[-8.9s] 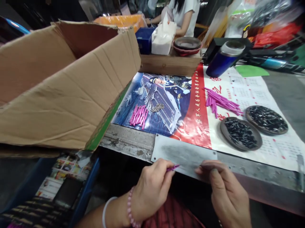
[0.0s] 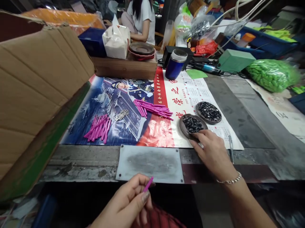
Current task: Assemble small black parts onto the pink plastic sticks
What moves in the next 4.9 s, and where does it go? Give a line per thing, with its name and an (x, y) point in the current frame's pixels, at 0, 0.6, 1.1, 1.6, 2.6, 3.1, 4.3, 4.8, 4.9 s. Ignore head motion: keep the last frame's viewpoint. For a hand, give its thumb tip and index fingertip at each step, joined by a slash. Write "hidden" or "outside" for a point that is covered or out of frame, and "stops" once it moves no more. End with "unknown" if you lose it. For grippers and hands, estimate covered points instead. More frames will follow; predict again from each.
pink plastic stick: (148, 185) (158, 187) (164, 196) (157, 203) (153, 200) hidden (115, 202) (120, 201) (121, 202)
left hand: (153, 188)/(153, 191) (161, 187)/(163, 195) (161, 201)/(165, 199) (150, 205)/(156, 207) (146, 202)/(150, 201) (141, 205)/(146, 196) (108, 205)/(114, 204) (114, 203)/(121, 202) (115, 204)/(122, 203)
right hand: (191, 138)/(191, 136) (194, 139)/(194, 141) (176, 180)/(181, 194) (162, 196)/(163, 208) (157, 191)/(165, 203) (145, 190)/(155, 203) (112, 122)/(114, 124) (123, 123)/(123, 124) (125, 124)/(125, 126)

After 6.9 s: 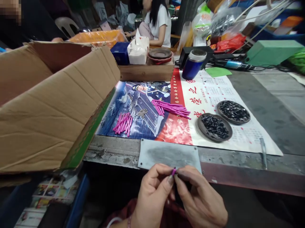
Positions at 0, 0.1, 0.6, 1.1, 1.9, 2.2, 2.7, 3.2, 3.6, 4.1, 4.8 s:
pink plastic stick: (173, 172) (174, 172) (173, 173) (174, 176) (175, 182) (172, 179) (171, 178) (170, 178) (168, 178) (167, 177) (169, 183)
left hand: (172, 176)/(173, 174) (173, 177)/(174, 175) (169, 180)/(172, 180) (168, 179)/(173, 184) (170, 185)/(175, 188) (165, 183)/(172, 185) (168, 183)/(174, 185) (165, 182)/(170, 183) (163, 183)/(168, 184) (161, 182)/(166, 181) (165, 186)/(168, 189)
right hand: (179, 176)/(178, 174) (179, 176)/(177, 174) (175, 176)/(174, 178) (176, 172)/(170, 178) (182, 185)/(175, 199) (168, 179)/(168, 189) (175, 174)/(175, 193) (183, 176)/(174, 196) (166, 178)/(167, 184) (170, 179)/(166, 179) (173, 177)/(168, 183)

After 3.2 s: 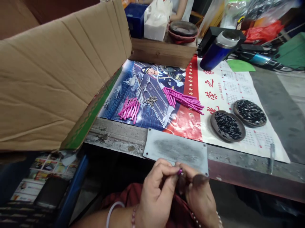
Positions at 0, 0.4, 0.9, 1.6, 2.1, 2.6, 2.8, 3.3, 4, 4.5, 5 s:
pink plastic stick: (180, 172) (179, 172) (176, 170) (179, 177) (181, 182) (150, 142) (159, 146) (183, 157) (185, 168) (188, 171) (192, 174)
left hand: (175, 175)/(181, 177) (172, 176)/(179, 178) (170, 175)/(177, 175) (172, 179)/(178, 182) (177, 182)/(181, 186) (146, 145)/(155, 146) (173, 152)/(182, 157) (177, 157)/(183, 160) (182, 174)/(183, 171) unknown
right hand: (199, 174)/(181, 189) (176, 172)/(177, 178) (179, 172)/(175, 173) (182, 171)/(176, 176) (190, 167)/(201, 164) (221, 169)/(229, 162) (219, 175)/(216, 171) (188, 175)/(186, 174) (182, 169)/(181, 175) (195, 169)/(185, 173) (197, 174)/(189, 182)

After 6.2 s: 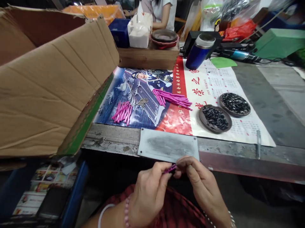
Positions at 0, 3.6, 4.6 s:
left hand: (168, 175)/(175, 169) (90, 182)/(96, 182) (76, 189)/(79, 196)

